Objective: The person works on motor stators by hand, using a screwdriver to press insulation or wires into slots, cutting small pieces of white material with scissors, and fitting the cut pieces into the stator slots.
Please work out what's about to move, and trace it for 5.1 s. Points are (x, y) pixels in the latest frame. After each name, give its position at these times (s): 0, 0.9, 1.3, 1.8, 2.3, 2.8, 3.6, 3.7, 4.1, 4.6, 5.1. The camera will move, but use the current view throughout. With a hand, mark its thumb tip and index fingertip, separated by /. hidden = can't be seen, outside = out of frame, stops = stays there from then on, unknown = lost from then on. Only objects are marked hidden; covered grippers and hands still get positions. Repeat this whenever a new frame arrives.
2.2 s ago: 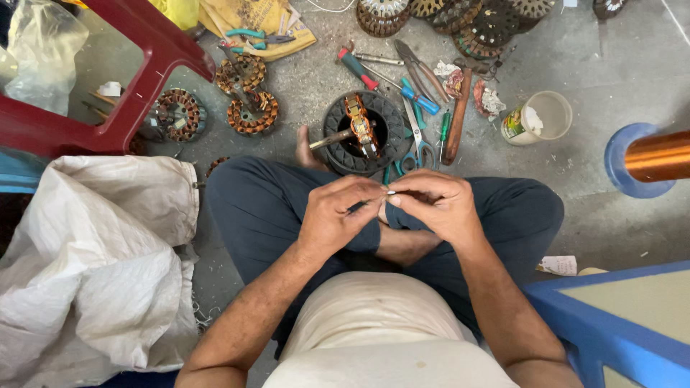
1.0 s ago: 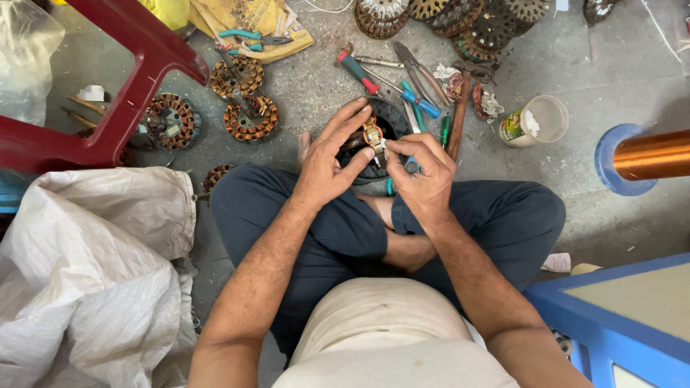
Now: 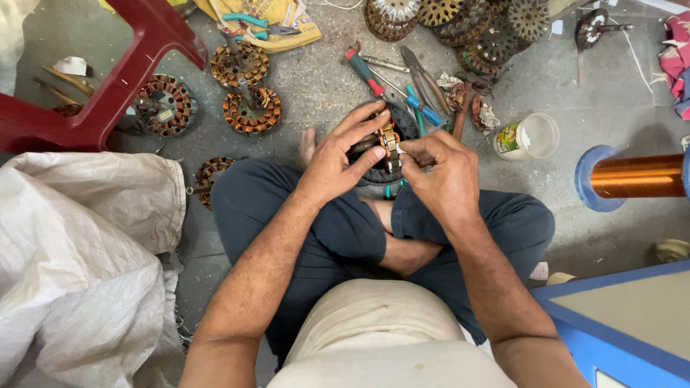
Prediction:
small white insulation piece: (400, 150) (395, 149) (396, 145) (391, 150) (389, 153) (386, 154) hidden hidden hidden hidden hidden
left hand: (382, 154)/(387, 114) (384, 160)/(387, 110) (382, 159)/(372, 124) (381, 161)/(376, 146) (380, 158)/(376, 148) (375, 149)/(374, 141) (370, 160)/(370, 149) (363, 163)/(364, 155) (336, 150)/(339, 142) (395, 186)/(377, 94) (395, 187)/(373, 109)
right hand: (404, 156)/(404, 143) (397, 152)/(396, 142) (408, 148)/(407, 139) (402, 152)/(400, 142) (398, 153)/(398, 146) (394, 154)/(396, 145) (442, 138)/(444, 131) (443, 146)/(448, 138) (447, 146)/(460, 138) (440, 152)/(449, 147) (442, 148)/(451, 135)

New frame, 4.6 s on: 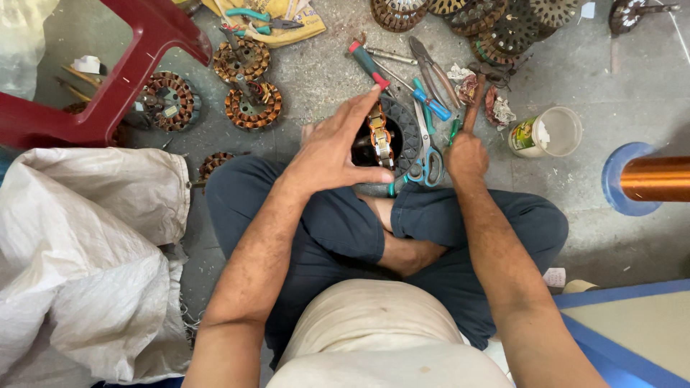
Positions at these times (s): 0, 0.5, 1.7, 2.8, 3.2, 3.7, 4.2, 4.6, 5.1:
green-handled screwdriver: (455, 131) (457, 123) (406, 179) (442, 176) (442, 163) (451, 170) (453, 168) (409, 161) (434, 139)
left hand: (391, 183)/(375, 88) (392, 183)/(372, 103) (385, 171)/(383, 107) (374, 165)/(376, 114) (374, 162)/(378, 111) (372, 157)/(377, 114) (373, 163)/(376, 109) (382, 171)/(366, 119) (381, 171)/(367, 138)
right hand: (447, 148)/(457, 144) (450, 144)/(459, 131) (400, 169)/(421, 156) (408, 164)/(428, 153) (401, 154)/(424, 146) (403, 157)/(429, 153) (408, 157)/(432, 149) (382, 152)/(396, 141) (397, 134)/(410, 123)

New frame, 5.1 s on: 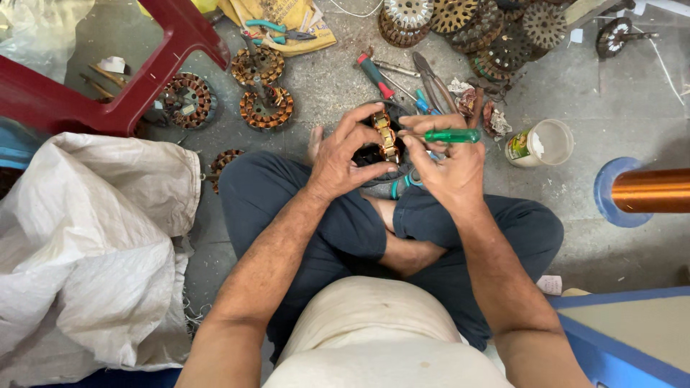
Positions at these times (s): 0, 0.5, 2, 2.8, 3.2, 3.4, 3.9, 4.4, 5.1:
green-handled screwdriver: (442, 136) (443, 140) (447, 135) (459, 147) stops
left hand: (391, 174)/(379, 142) (393, 173)/(379, 152) (392, 170)/(376, 151) (350, 113)/(348, 106) (349, 109)/(344, 105) (347, 108)/(341, 105) (341, 109)/(337, 106) (361, 139)/(357, 132) (408, 199)/(410, 184)
right hand: (408, 136)/(420, 125) (404, 138)/(419, 133) (407, 139)/(429, 127) (543, 137)/(548, 132) (524, 139)/(530, 133) (532, 138)/(537, 129) (535, 132)/(547, 130) (558, 133)/(563, 123) (422, 175)/(425, 163)

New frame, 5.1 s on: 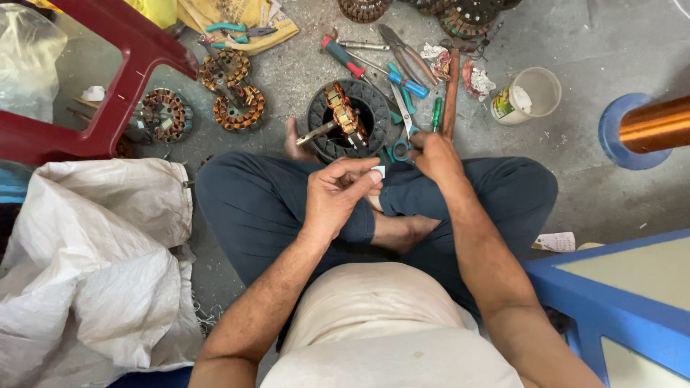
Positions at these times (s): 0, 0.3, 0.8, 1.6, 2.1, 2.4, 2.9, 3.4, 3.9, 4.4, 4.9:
blue-handled scissors: (410, 128) (410, 119) (408, 160) (393, 186) (414, 133) (410, 121) (404, 122) stops
small white insulation piece: (378, 171) (374, 172) (370, 149) (374, 142) (365, 161) (361, 160) (380, 171) (381, 178) (385, 184) stops
left hand: (376, 177)/(377, 162) (371, 176)/(371, 163) (367, 154)/(365, 141) (373, 145)/(372, 134) (363, 165)/(363, 152) (358, 166)/(353, 149) (374, 176)/(374, 166) (373, 184)/(375, 174) (378, 189)/(379, 182) stops
right hand: (409, 152)/(411, 138) (408, 148)/(425, 121) (403, 207)/(403, 160) (391, 240)/(394, 183) (404, 156)/(421, 113) (406, 147)/(404, 121) (386, 176)/(385, 165) (390, 181)/(392, 170) (392, 187)/(393, 176) (391, 188)/(383, 170) (389, 189)/(389, 181)

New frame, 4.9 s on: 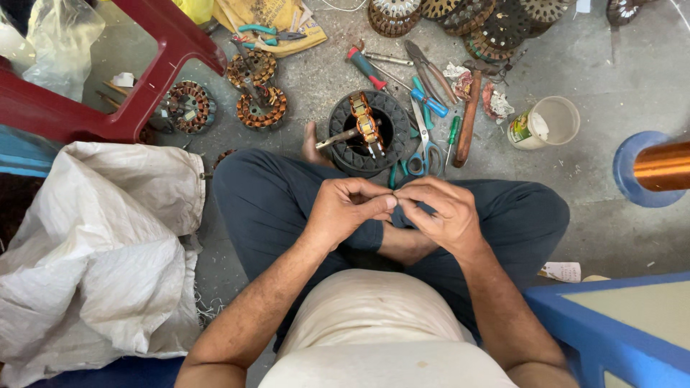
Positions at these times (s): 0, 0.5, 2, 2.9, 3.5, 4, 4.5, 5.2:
small white insulation piece: (395, 198) (394, 200) (377, 132) (376, 134) (374, 135) (373, 130) (374, 134) hidden
left hand: (390, 200)/(391, 196) (391, 205)/(389, 203) (367, 145)/(368, 112) (362, 141)/(367, 114) (360, 141)/(362, 111) (359, 145)/(355, 117) (364, 144)/(360, 132) (362, 143)/(360, 135)
right hand: (402, 200)/(402, 192) (401, 205)/(399, 194) (381, 140)/(385, 133) (385, 143)/(380, 131) (379, 137)/(376, 128) (382, 134)/(376, 122) (383, 134)/(380, 124) (376, 133)/(377, 126)

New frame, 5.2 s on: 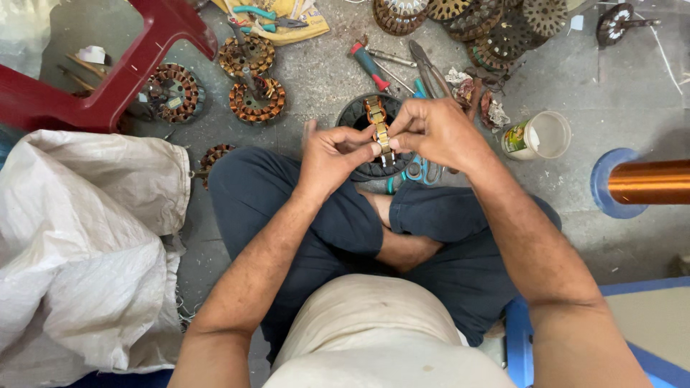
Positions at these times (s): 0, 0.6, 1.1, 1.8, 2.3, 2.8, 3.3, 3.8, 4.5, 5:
green-handled screwdriver: (458, 142) (458, 142) (455, 135) (490, 146) (456, 169) (462, 146) (464, 170) (464, 167) (453, 151) (457, 125)
left hand: (376, 149)/(373, 140) (373, 143)/(372, 108) (401, 178)/(384, 90) (380, 159)/(382, 101) (384, 157)/(384, 102) (381, 156)/(383, 104) (379, 154)/(382, 101) (387, 160)/(375, 111) (391, 169)/(373, 152) (390, 167)/(377, 147)
right hand: (392, 140)/(394, 133) (451, 141)/(455, 135) (452, 147)/(455, 141) (460, 148)/(475, 139) (410, 158)/(439, 154) (410, 146)/(439, 136) (411, 154)/(440, 153) (417, 151)/(440, 148) (405, 142)/(423, 137) (406, 132)/(428, 114)

